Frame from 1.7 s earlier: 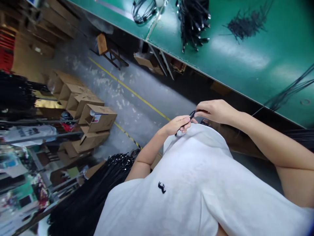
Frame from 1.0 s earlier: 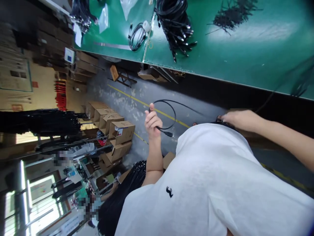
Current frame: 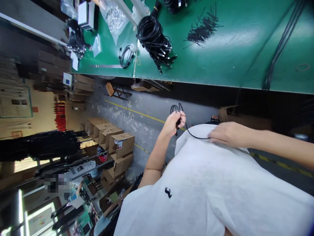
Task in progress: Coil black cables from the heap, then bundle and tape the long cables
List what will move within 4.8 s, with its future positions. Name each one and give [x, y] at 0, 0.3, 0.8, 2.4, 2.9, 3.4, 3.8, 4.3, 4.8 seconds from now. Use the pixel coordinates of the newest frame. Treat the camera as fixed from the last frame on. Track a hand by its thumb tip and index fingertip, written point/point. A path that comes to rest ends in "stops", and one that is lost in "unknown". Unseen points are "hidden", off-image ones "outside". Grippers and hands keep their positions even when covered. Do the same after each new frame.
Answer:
black cable: [178, 117] [200, 126] [175, 116] [170, 118] [203, 124] [171, 116] [191, 121] [184, 135] [181, 132]
left hand: [180, 112]/[182, 116] [194, 123]/[196, 131] [168, 112]/[172, 114] [154, 115]/[160, 118] [205, 134]/[208, 135] [166, 113]/[168, 114] [199, 129]/[201, 131] [182, 138]/[188, 143] [173, 126]/[179, 131]
right hand: [210, 141]/[213, 139] [210, 114]/[210, 117] [228, 134]/[229, 133] [246, 106]/[245, 110] [213, 119]/[216, 119] [228, 125]/[230, 127] [202, 122]/[199, 119] [190, 127]/[191, 129] [180, 127]/[184, 127]

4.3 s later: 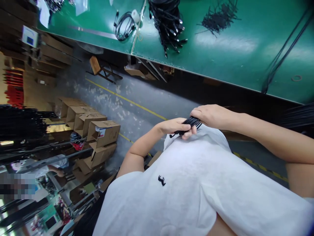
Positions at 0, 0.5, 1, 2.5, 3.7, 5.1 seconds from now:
black cable: [189, 125] [186, 121] [191, 90] [195, 63] [182, 82] [184, 62]
left hand: [192, 126]/[193, 133] [180, 113]/[182, 120] [190, 93]/[188, 106] [196, 70]/[195, 76] [187, 78]/[187, 87] [187, 71]/[186, 66]
right hand: [195, 118]/[194, 120] [185, 116]/[187, 117] [196, 84]/[190, 87] [195, 63]/[200, 71] unknown

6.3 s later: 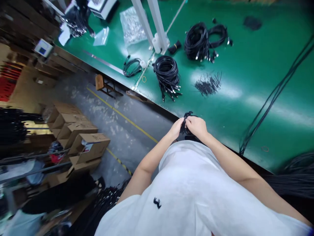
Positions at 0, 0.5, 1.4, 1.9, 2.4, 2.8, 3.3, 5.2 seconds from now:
black cable: [187, 125] [203, 113] [187, 84] [178, 81] [167, 77] [169, 78] [168, 77] hidden
stack of coiled black cables: [167, 75] [167, 75] [167, 75] [165, 73] [154, 63] [155, 67] stops
left hand: [187, 119]/[188, 123] [182, 111]/[189, 112] [160, 94]/[156, 94] [154, 83]/[158, 83] [144, 70]/[149, 72] [142, 90]/[142, 89] [169, 84]/[169, 79] [158, 158]/[158, 158]
right hand: [187, 120]/[187, 124] [209, 114]/[203, 114] [194, 87]/[195, 88] [180, 86]/[179, 88] [173, 83]/[175, 84] [175, 94]/[179, 88] [172, 90]/[169, 89] unknown

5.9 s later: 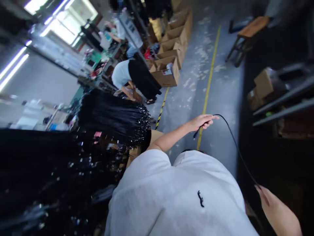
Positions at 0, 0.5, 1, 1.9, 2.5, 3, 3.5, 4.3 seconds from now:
black cable: [223, 119] [255, 171] [273, 172] [293, 187] [261, 166] [313, 230] [295, 182] [295, 165]
left hand: [213, 117]/[220, 121] [261, 160]/[256, 168] [288, 163]/[282, 168] outside/[298, 193] [297, 160]/[307, 179] outside outside outside

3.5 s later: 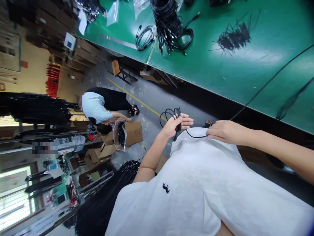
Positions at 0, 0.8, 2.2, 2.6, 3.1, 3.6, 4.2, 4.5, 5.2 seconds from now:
black cable: [174, 121] [165, 117] [187, 134] [189, 128] [180, 132] [177, 117] [189, 109] [198, 101] [194, 80]
left hand: [183, 116]/[186, 117] [169, 109]/[174, 108] [196, 146]/[198, 148] [189, 124]/[187, 125] [173, 126]/[175, 129] [168, 108]/[169, 115] [189, 105]/[188, 115] [203, 105]/[200, 114] [197, 79]/[195, 87]
right hand: [208, 136]/[210, 136] [210, 138]/[211, 137] [194, 131]/[183, 131] [191, 122]/[193, 122] [182, 126]/[185, 126] [186, 108]/[185, 114] [188, 110]/[183, 108] [207, 105]/[199, 105] [259, 44]/[261, 45]

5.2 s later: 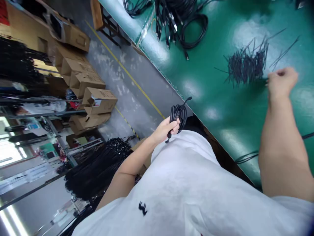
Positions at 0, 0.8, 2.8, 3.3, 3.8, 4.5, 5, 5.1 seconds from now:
black cable: [178, 116] [169, 115] [169, 103] [158, 90] [171, 91] [180, 103] [176, 101] [180, 107]
left hand: [180, 121]/[178, 122] [172, 118]/[171, 121] [175, 96]/[175, 94] [167, 93]/[160, 78] [167, 99]/[161, 80] [176, 109]/[181, 89] [180, 116]/[179, 106] [176, 116]/[180, 108]
right hand: [273, 76]/[274, 76] [174, 117]/[176, 116] unknown

